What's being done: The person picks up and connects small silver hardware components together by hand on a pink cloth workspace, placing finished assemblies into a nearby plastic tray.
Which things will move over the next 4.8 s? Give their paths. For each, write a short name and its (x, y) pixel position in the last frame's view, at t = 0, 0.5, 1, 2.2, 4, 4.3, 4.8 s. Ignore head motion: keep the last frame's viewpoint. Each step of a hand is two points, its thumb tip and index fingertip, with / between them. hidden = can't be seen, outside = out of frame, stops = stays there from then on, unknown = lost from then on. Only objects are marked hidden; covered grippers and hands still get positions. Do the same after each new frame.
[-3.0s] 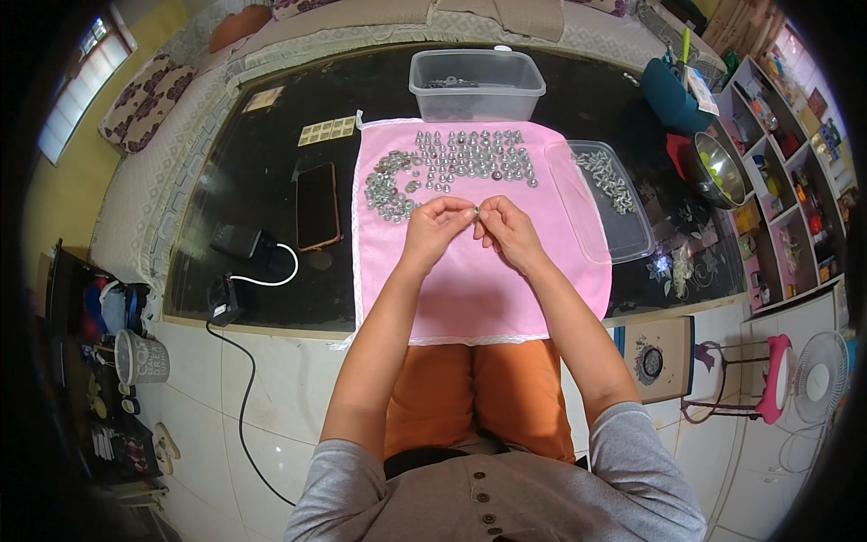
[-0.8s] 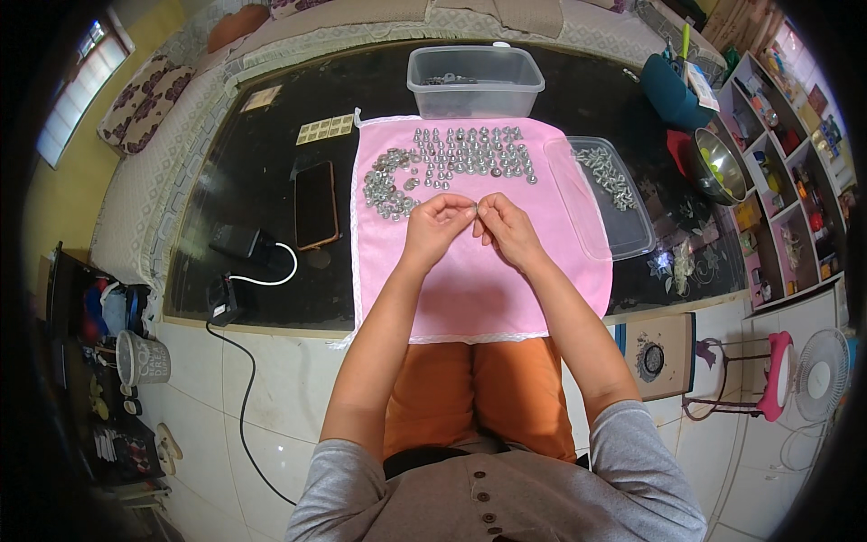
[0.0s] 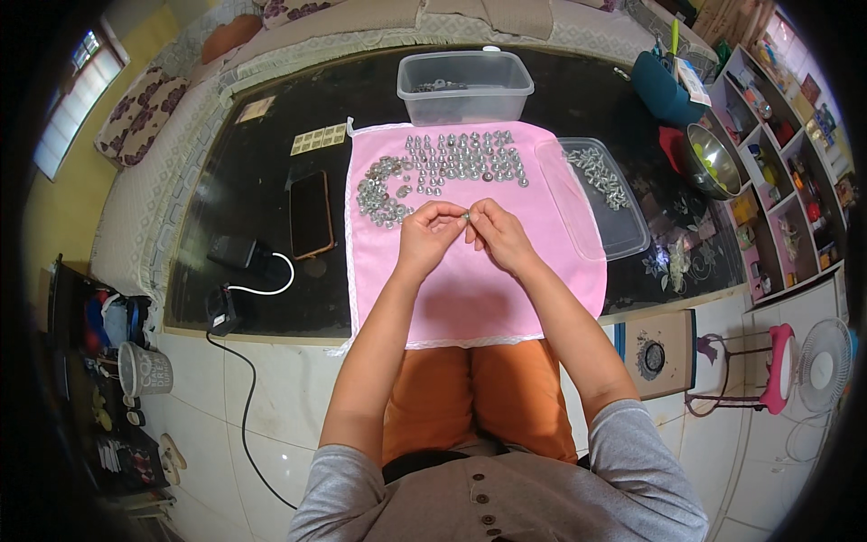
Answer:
silver bolt with washer and nut: (466, 215) (466, 217) (466, 216) (507, 175) (512, 183) stops
silver flat washer: hidden hidden hidden hidden (397, 186) (399, 184) (457, 217)
left hand: (462, 221)/(460, 212) (460, 222)/(460, 212) (460, 222)/(460, 213) (498, 175)/(500, 168) (397, 194)/(391, 190) (396, 187)/(392, 186) (454, 218)/(454, 209)

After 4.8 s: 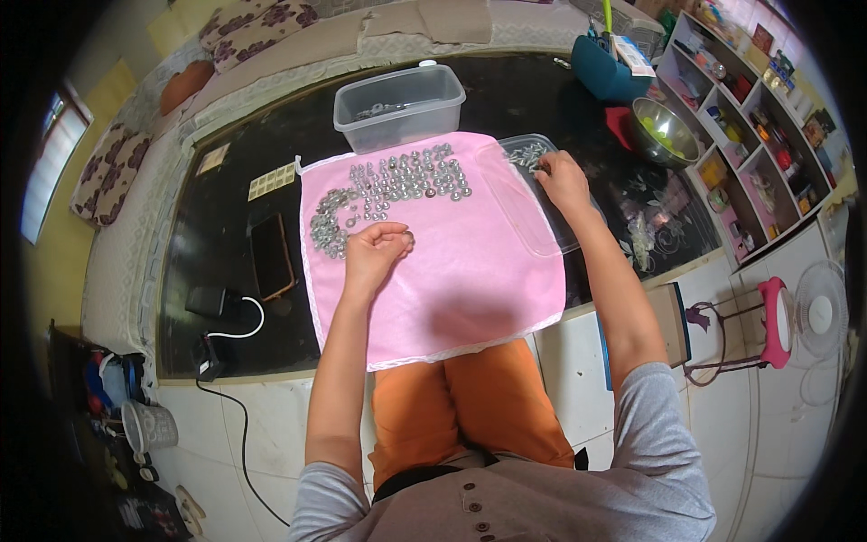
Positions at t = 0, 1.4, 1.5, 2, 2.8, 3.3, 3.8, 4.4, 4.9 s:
left hand: (405, 238)/(405, 229) (410, 243)/(409, 231) (410, 242)/(407, 231) (406, 237)/(407, 229) (397, 233)/(394, 226) (358, 219)/(353, 212) (393, 238)/(392, 230) (406, 242)/(407, 233) (407, 243)/(407, 233)
right hand: (541, 173)/(545, 165) (415, 235)/(419, 238) (412, 244)/(417, 242) (416, 239)/(419, 235) (422, 233)/(423, 229) (421, 234)/(423, 229) (419, 236)/(420, 231) stops

